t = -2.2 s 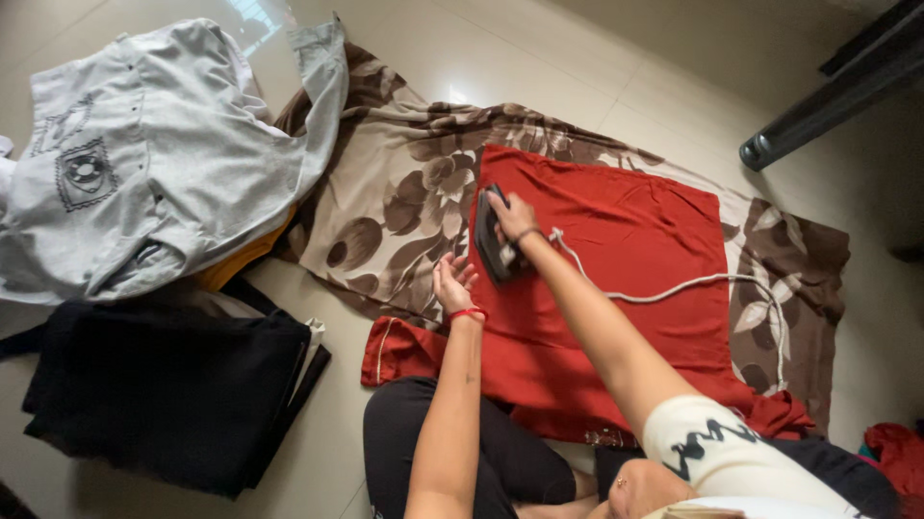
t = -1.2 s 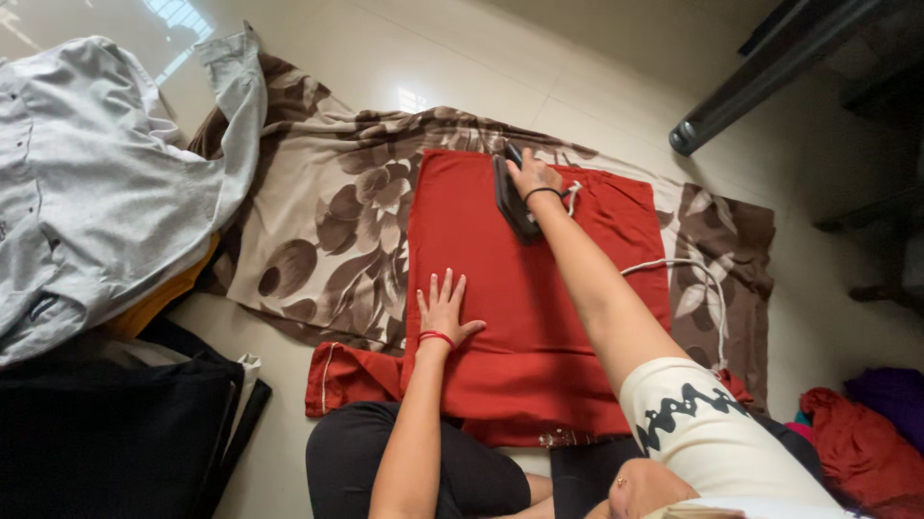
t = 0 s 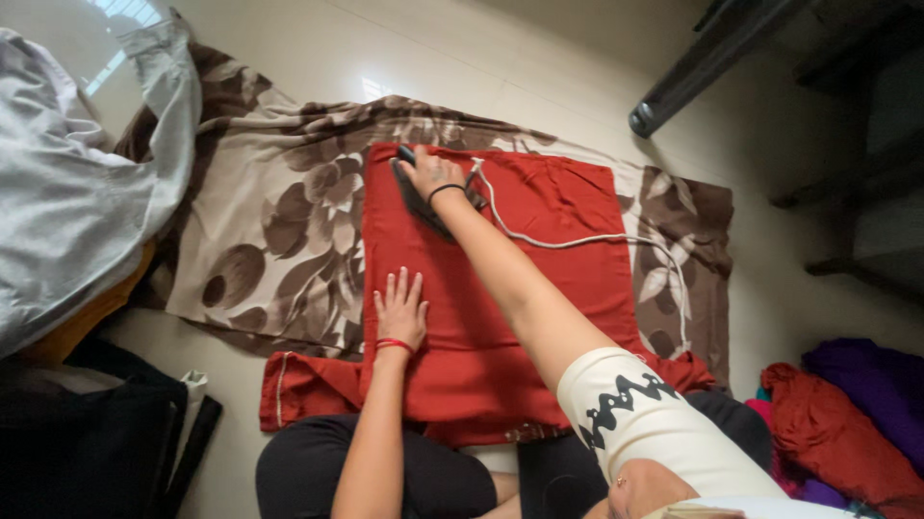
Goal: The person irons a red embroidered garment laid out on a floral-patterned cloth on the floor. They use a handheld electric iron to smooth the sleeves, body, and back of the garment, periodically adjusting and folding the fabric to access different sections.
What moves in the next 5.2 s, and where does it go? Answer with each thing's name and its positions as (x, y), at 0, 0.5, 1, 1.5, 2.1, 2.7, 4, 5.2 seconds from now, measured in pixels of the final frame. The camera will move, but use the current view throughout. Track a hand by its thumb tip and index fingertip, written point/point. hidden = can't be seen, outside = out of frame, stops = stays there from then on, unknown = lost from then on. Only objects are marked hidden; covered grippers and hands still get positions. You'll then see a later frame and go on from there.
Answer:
black electric iron: (422, 192) (571, 203) (583, 269) (598, 195) (587, 279) (609, 200) (571, 204) (524, 242)
left hand: (425, 303)/(417, 274) (438, 297)/(423, 269) (470, 272)/(454, 245) (469, 272)/(451, 243) (470, 272)/(449, 242) (477, 277)/(454, 245) (476, 277)/(445, 245) (441, 302)/(415, 266)
right hand: (402, 164)/(422, 156) (565, 168)/(585, 167) (574, 243)/(590, 237) (595, 166)/(612, 163) (589, 241)/(598, 247) (609, 164)/(618, 176) (570, 165)/(577, 177) (519, 199)/(530, 209)

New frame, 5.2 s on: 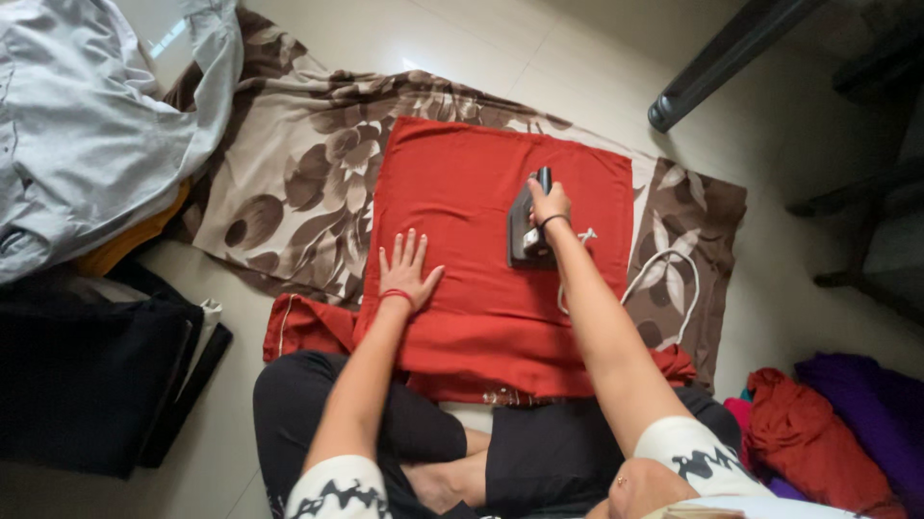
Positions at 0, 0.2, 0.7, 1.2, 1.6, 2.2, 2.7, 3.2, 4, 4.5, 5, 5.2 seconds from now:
black electric iron: (530, 223) (514, 233) (513, 174) (492, 225) (488, 196) (502, 173) (498, 235) (411, 168) (555, 186) (611, 214) (524, 193) (457, 188)
left hand: (442, 270)/(421, 233) (432, 276)/(411, 235) (452, 288)/(429, 228) (443, 286)/(416, 222) (439, 281)/(416, 225) (425, 257)/(416, 227) (417, 249)/(417, 251) (411, 252)/(412, 255) (403, 253)/(404, 259) (430, 254)/(412, 243) (452, 278)/(423, 224) (452, 275)/(406, 224)
right hand: (529, 180)/(539, 192) (517, 190)/(526, 204) (521, 128)/(526, 148) (496, 180)/(505, 193) (497, 152)/(505, 168) (492, 141)/(502, 151) (483, 221)/(494, 215) (387, 147)/(410, 151) (555, 145)/(578, 162) (623, 164)/(642, 190) (528, 145)/(544, 167) (448, 140)/(469, 164)

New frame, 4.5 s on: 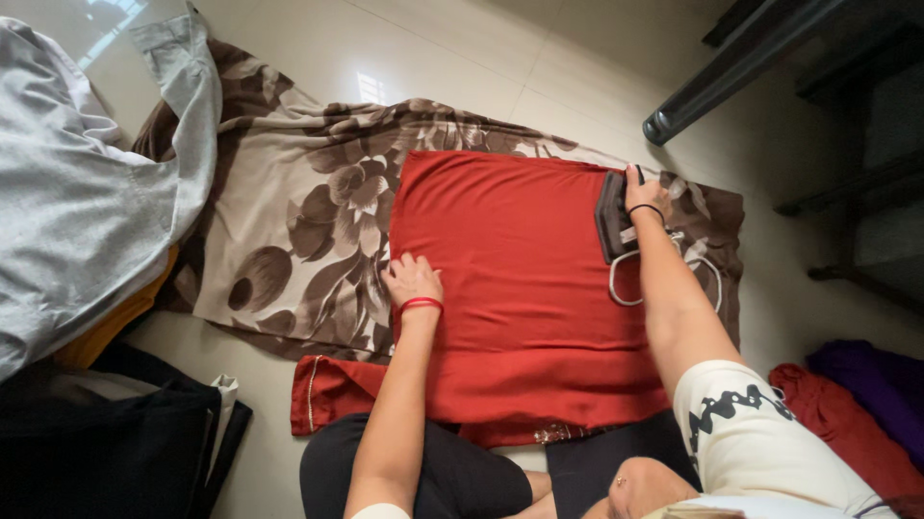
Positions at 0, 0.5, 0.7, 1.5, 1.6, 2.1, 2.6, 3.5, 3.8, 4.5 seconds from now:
black electric iron: (619, 215) (530, 200) (465, 203) (596, 198) (618, 202) (639, 241) (683, 274) (733, 233) (731, 235) (734, 209)
red embroidered garment: (520, 296) (520, 296) (520, 296) (520, 296) (520, 296) (520, 296) (520, 296) (520, 296) (520, 296) (537, 254)
left hand: (441, 273)/(420, 264) (467, 296)/(430, 243) (466, 293)/(413, 244) (452, 289)/(394, 243) (451, 290)/(394, 243) (470, 289)/(452, 252) (528, 319)/(515, 287) (525, 317)/(512, 283) (525, 318)/(513, 283) (432, 305)/(412, 303)
right hand: (628, 164)/(644, 187) (530, 150)/(545, 170) (450, 153)/(469, 174) (595, 152)/(609, 169) (620, 156)/(631, 172) (644, 196)/(653, 213) (684, 236)/(690, 231) (686, 240)/(739, 241) (684, 239)/(740, 249) (672, 238)/(686, 244)

